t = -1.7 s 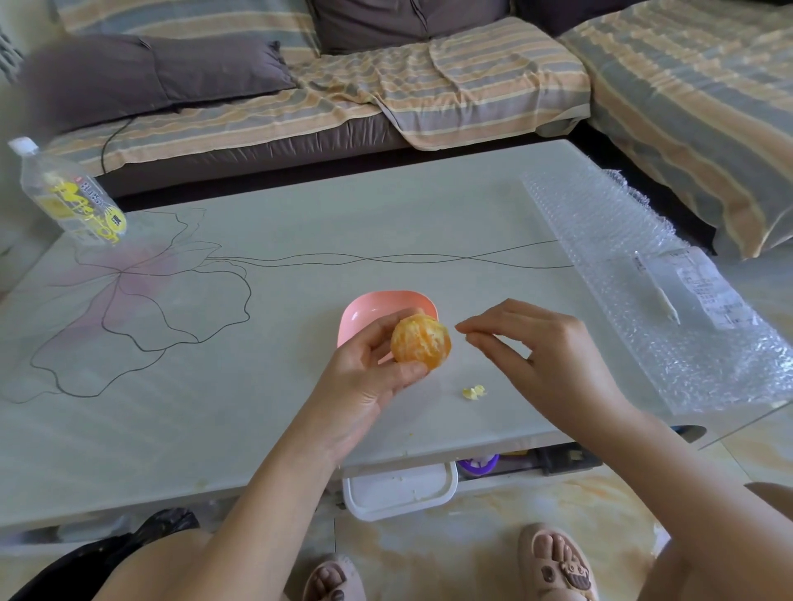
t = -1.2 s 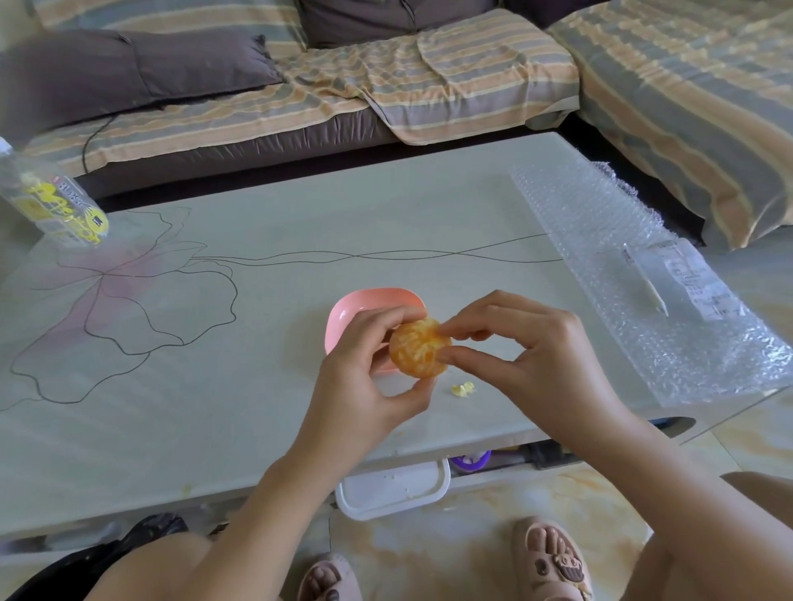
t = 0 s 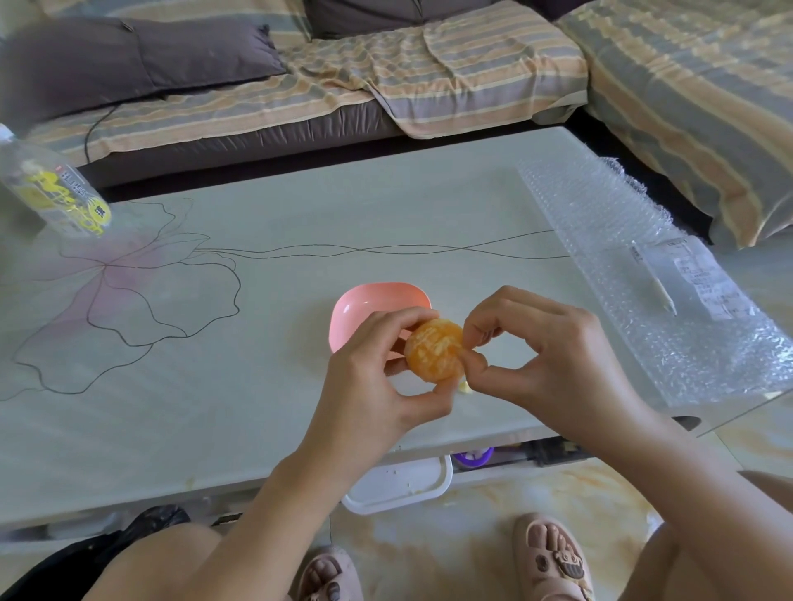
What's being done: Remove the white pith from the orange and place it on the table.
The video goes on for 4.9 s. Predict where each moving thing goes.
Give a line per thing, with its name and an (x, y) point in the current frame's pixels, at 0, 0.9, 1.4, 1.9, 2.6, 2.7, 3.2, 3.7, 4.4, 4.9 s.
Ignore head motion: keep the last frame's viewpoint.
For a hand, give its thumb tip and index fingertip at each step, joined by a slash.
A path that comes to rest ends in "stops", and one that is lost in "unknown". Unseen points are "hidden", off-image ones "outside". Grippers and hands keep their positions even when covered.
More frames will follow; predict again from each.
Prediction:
peeled orange: (435, 351) (431, 344) (417, 330) (403, 322) (398, 336) (401, 336) (414, 333) (424, 337) (419, 339) (420, 346)
left hand: (460, 380)/(445, 317) (458, 372)/(436, 317) (443, 351)/(417, 310) (426, 331)/(401, 310) (398, 334)/(407, 329) (410, 332)/(408, 325) (441, 360)/(413, 303) (457, 365)/(430, 298) (439, 363)/(421, 302) (430, 367)/(421, 314)
right hand: (467, 354)/(470, 349) (455, 337)/(456, 338) (456, 342)/(457, 344) (466, 345)/(458, 348) (499, 355)/(470, 367) (498, 346)/(473, 354) (455, 325)/(453, 311) (458, 338)/(455, 330) (444, 341)/(442, 336) (460, 347)/(456, 362)

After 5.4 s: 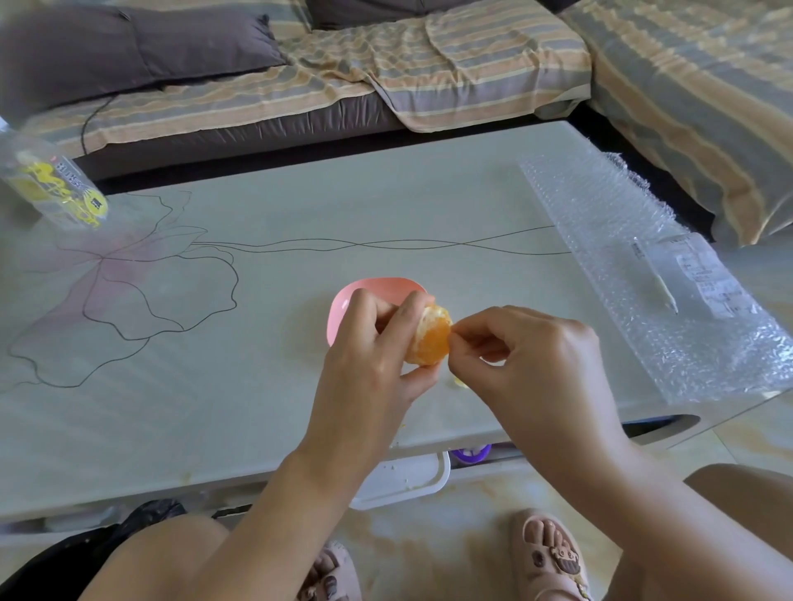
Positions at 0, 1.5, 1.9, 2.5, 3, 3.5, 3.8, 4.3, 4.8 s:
peeled orange: (425, 335) (426, 331) (416, 323) (419, 328) (398, 340) (392, 343) (399, 344) (417, 336) (422, 336)
left hand: (425, 362)/(421, 304) (451, 349)/(426, 292) (449, 343)/(411, 286) (446, 345)/(413, 289) (392, 334)/(408, 333) (377, 332)/(410, 346) (392, 329)/(417, 341) (421, 339)/(436, 325) (422, 343)/(445, 334)
right hand: (462, 341)/(456, 350) (454, 325)/(459, 333) (452, 317)/(452, 320) (469, 329)/(465, 335) (469, 370)/(472, 370) (471, 348)/(456, 344) (441, 333)/(438, 318) (436, 336)/(435, 325) (443, 341)/(452, 339)

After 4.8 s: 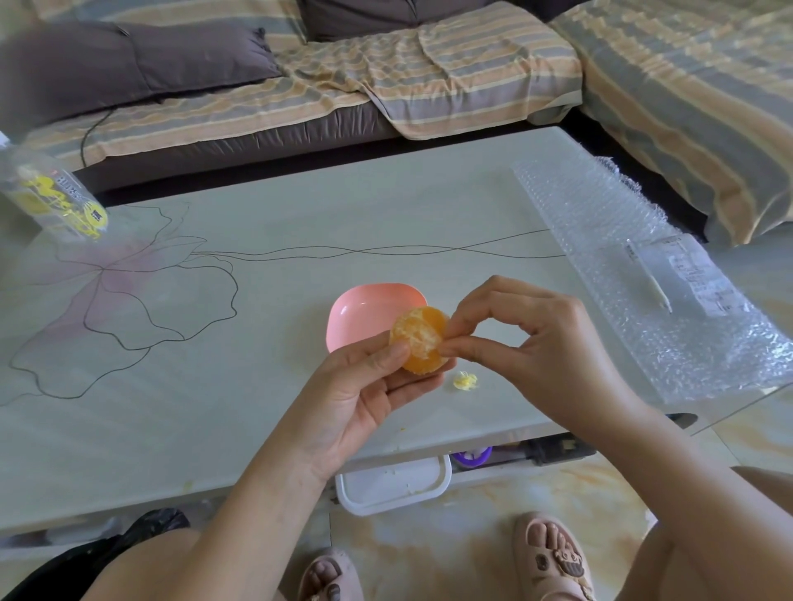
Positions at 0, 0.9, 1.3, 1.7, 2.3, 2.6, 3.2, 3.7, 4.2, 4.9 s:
left hand: (420, 346)/(443, 337) (429, 345)/(442, 333) (441, 342)/(444, 332) (418, 330)/(441, 327) (422, 336)/(440, 335) (424, 331)/(445, 333) (448, 322)/(463, 338) (443, 329)/(469, 338) (429, 328)/(461, 325) (401, 322)/(427, 303)
right hand: (440, 344)/(449, 342) (445, 343)/(448, 337) (450, 338)/(449, 338) (449, 339)/(451, 333) (452, 343)/(450, 344) (456, 341)/(453, 341) (458, 341)/(454, 340) (463, 359)/(462, 349) (479, 347)/(473, 338) (477, 336)/(478, 331)

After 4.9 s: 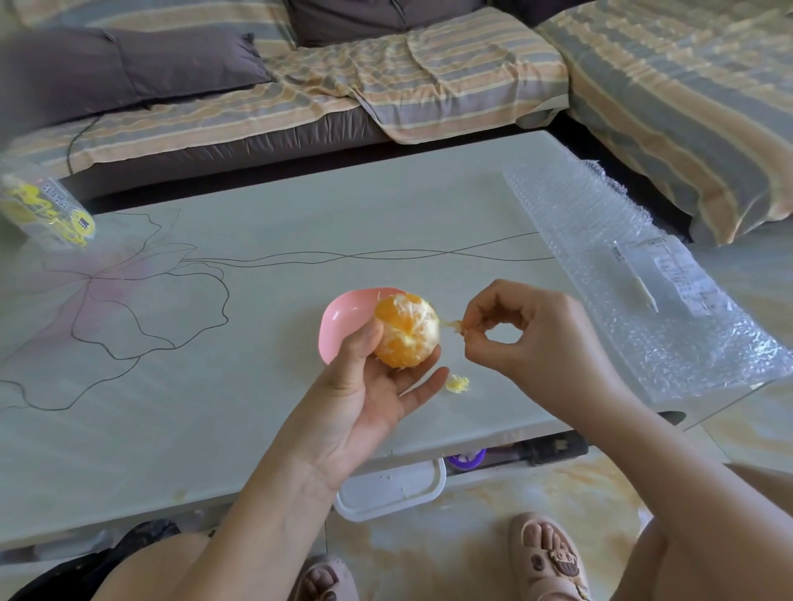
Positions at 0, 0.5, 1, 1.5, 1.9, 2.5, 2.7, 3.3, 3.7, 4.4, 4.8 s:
peeled orange: (405, 331) (389, 339) (398, 338) (422, 336) (422, 338) (416, 329) (421, 331) (423, 333) (428, 336) (424, 326) (425, 335)
strip of white pith: (454, 326) (461, 367) (460, 370) (460, 370) hidden hidden hidden hidden hidden hidden hidden
left hand: (391, 329)/(418, 308) (375, 335)/(398, 337) (404, 342)/(403, 332) (439, 369)/(424, 315) (428, 366)/(425, 310) (421, 351)/(418, 306) (433, 369)/(416, 307) (427, 366)/(423, 310) (424, 354)/(445, 317) (409, 333)/(438, 319) (426, 361)/(420, 294)
right hand: (467, 340)/(468, 335) (475, 341)/(450, 350) (448, 331)/(433, 331) (454, 335)/(447, 334) (458, 338)/(451, 342) (449, 325)/(441, 314) (455, 328)/(448, 325) (456, 323)/(452, 315) (449, 357)/(436, 308) (438, 356)/(449, 311) (436, 371)/(436, 314)

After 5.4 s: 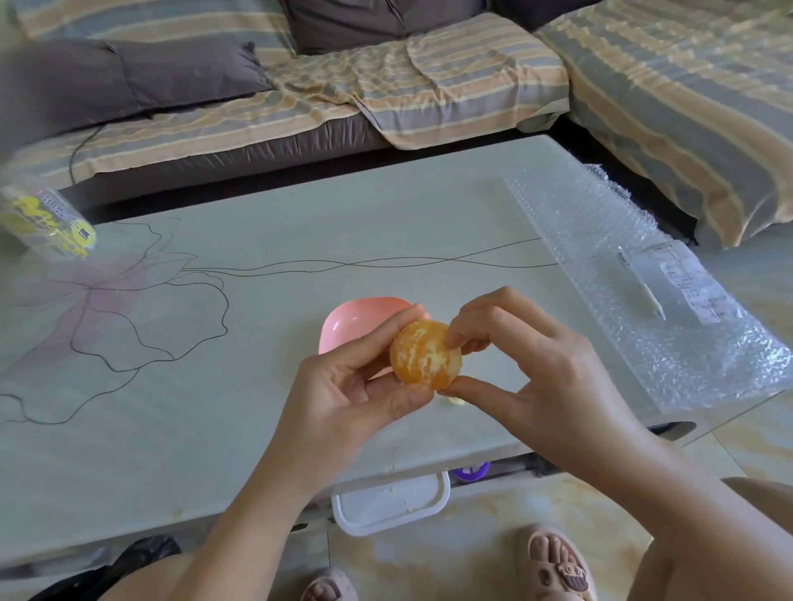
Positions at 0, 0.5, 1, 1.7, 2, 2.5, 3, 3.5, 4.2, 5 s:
peeled orange: (425, 354) (417, 348) (427, 353) (419, 337) (425, 340) (426, 340) (428, 342) (435, 344) (421, 334) (435, 347)
left hand: (430, 394)/(421, 306) (423, 388)/(415, 308) (435, 397)/(423, 310) (436, 382)/(411, 301) (441, 381)/(415, 295) (443, 382)/(415, 294) (448, 381)/(418, 295) (452, 377)/(421, 299) (438, 374)/(415, 304) (451, 385)/(429, 314)
right hand: (437, 380)/(448, 345) (438, 381)/(444, 331) (450, 374)/(458, 360) (449, 358)/(458, 349) (460, 362)/(460, 351) (452, 364)/(461, 365) (456, 357)/(464, 358) (467, 358)/(470, 367) (452, 342)/(476, 328) (469, 359)/(518, 339)

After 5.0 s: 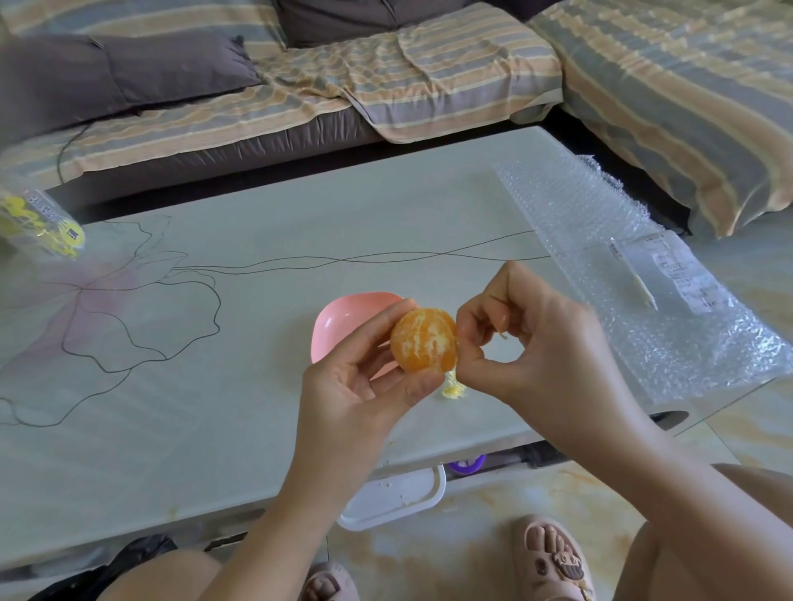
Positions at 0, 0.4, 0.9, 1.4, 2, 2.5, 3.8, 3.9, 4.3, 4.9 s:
peeled orange: (424, 342) (422, 344) (423, 348) (418, 344) (414, 342) (404, 344) (394, 345) (395, 346) (406, 343) (402, 334)
left hand: (440, 379)/(418, 308) (434, 367)/(421, 310) (433, 359)/(442, 335) (413, 356)/(423, 320) (419, 359)/(415, 316) (400, 346)/(415, 326) (404, 368)/(388, 319) (403, 371)/(389, 318) (431, 366)/(400, 313) (433, 359)/(398, 306)
right hand: (458, 353)/(505, 332) (457, 354)/(505, 336) (457, 358)/(501, 335) (434, 351)/(432, 321) (448, 328)/(447, 336) (444, 338)/(440, 341) (465, 332)/(440, 333) (457, 328)/(443, 329) (446, 341)/(434, 341) (440, 344)/(431, 343)

